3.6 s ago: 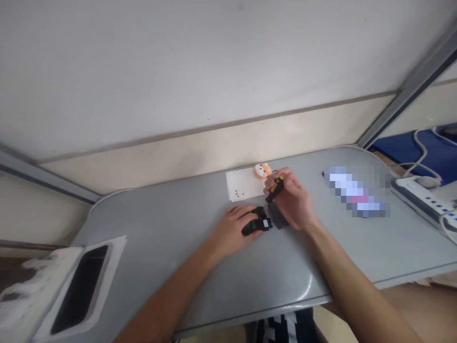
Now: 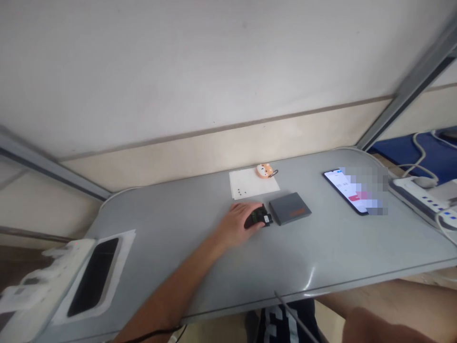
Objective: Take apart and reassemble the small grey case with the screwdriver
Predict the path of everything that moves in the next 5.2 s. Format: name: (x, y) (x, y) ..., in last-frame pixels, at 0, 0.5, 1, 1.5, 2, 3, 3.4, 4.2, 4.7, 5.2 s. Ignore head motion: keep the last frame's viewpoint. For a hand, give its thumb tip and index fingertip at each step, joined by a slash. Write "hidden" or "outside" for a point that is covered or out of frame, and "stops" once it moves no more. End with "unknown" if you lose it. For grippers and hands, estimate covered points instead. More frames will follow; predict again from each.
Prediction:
left hand: (263, 224)/(263, 207) (264, 224)/(264, 207) (264, 225)/(264, 207) (263, 225)/(261, 217) stops

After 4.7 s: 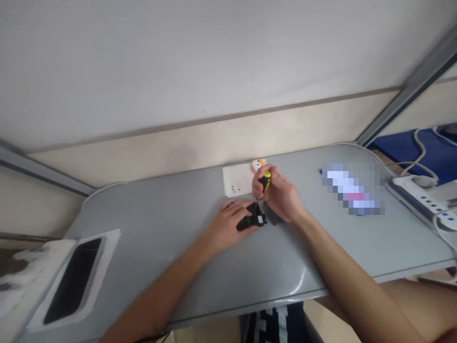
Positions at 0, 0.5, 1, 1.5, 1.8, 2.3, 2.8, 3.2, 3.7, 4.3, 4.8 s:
left hand: (256, 226)/(253, 219) (256, 226)/(254, 220) (256, 226)/(253, 219) (256, 226)/(253, 218) (255, 227)/(254, 216) (255, 227)/(253, 216) (255, 227)/(252, 212) stops
right hand: (272, 166)/(262, 177) (278, 163)/(268, 172) (280, 163)/(270, 172) (279, 162)/(271, 173) (274, 164)/(265, 173) (280, 160)/(267, 172) (279, 161)/(259, 173) (281, 161)/(263, 177) (277, 163)/(261, 180) stops

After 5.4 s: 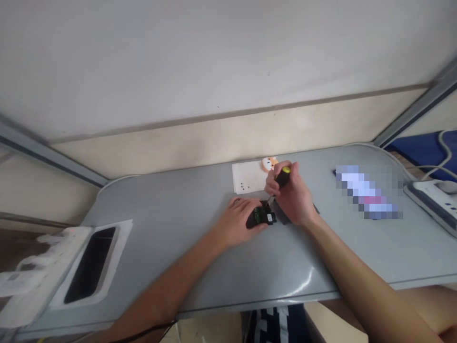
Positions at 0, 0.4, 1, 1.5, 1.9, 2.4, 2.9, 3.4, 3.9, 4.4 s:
black and yellow screwdriver: (281, 178) (291, 172) (316, 164) (306, 170) (266, 186) (265, 187) (263, 186) (251, 175) stops
left hand: (266, 226)/(264, 207) (257, 211)/(257, 214) (263, 176)/(261, 179) (243, 194)/(245, 196) (240, 201)/(241, 207) (241, 203)/(243, 207) stops
right hand: (294, 158)/(280, 176) (306, 152)/(291, 168) (337, 145)/(319, 157) (321, 154)/(306, 167) (272, 175)/(264, 185) (274, 175)/(266, 184) (271, 175)/(264, 184) (254, 160)/(250, 167) (259, 159)/(256, 168) (259, 157)/(256, 167)

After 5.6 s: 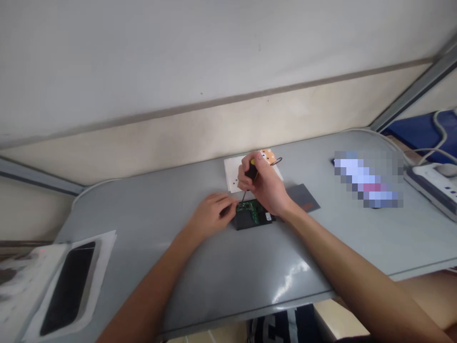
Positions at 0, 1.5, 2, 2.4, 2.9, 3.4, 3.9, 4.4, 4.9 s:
black and yellow screwdriver: (251, 172) (249, 177) (258, 171) (281, 155) (298, 148) (304, 145) (300, 180) (307, 201) (308, 205)
green circuit board: (255, 211) (255, 211) (255, 211) (255, 211) (255, 211) (255, 211) (258, 209) (278, 242) (274, 235)
left hand: (235, 205)/(240, 207) (234, 205)/(240, 205) (237, 205)/(241, 203) (236, 202)/(237, 205) (249, 183)/(249, 184) (252, 175)/(255, 171) (261, 219)/(263, 199) (283, 255)/(288, 232) (240, 207)/(245, 204)
right hand: (256, 151)/(249, 171) (252, 155)/(247, 178) (261, 145)/(257, 169) (292, 128)/(281, 151) (312, 129)/(303, 142) (316, 128)/(307, 139) (292, 182)/(290, 183) (301, 204)/(296, 196) (309, 214)/(302, 199)

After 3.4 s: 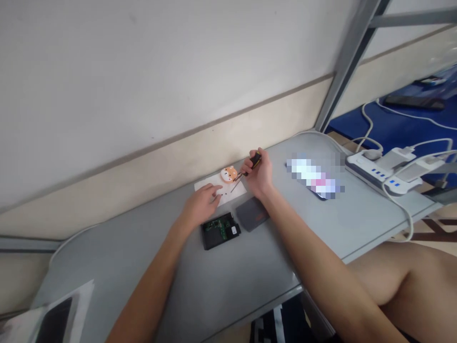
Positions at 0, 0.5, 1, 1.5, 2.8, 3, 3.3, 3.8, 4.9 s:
black and yellow screwdriver: (252, 163) (249, 196) (266, 210) (267, 214) (264, 223) stops
green circuit board: (223, 228) (228, 228) (249, 256) (246, 250) stops
left hand: (219, 197)/(223, 192) (232, 236)/(229, 218) (253, 268)/(253, 245) (209, 231)/(215, 226) (195, 220)/(195, 232) (196, 220)/(190, 239) (192, 218)/(195, 210) (189, 216)/(186, 199) (194, 218)/(192, 203)
right hand: (257, 147)/(253, 157) (241, 200)/(243, 200) (261, 215)/(257, 208) (270, 222)/(260, 210) (260, 223)/(252, 218) stops

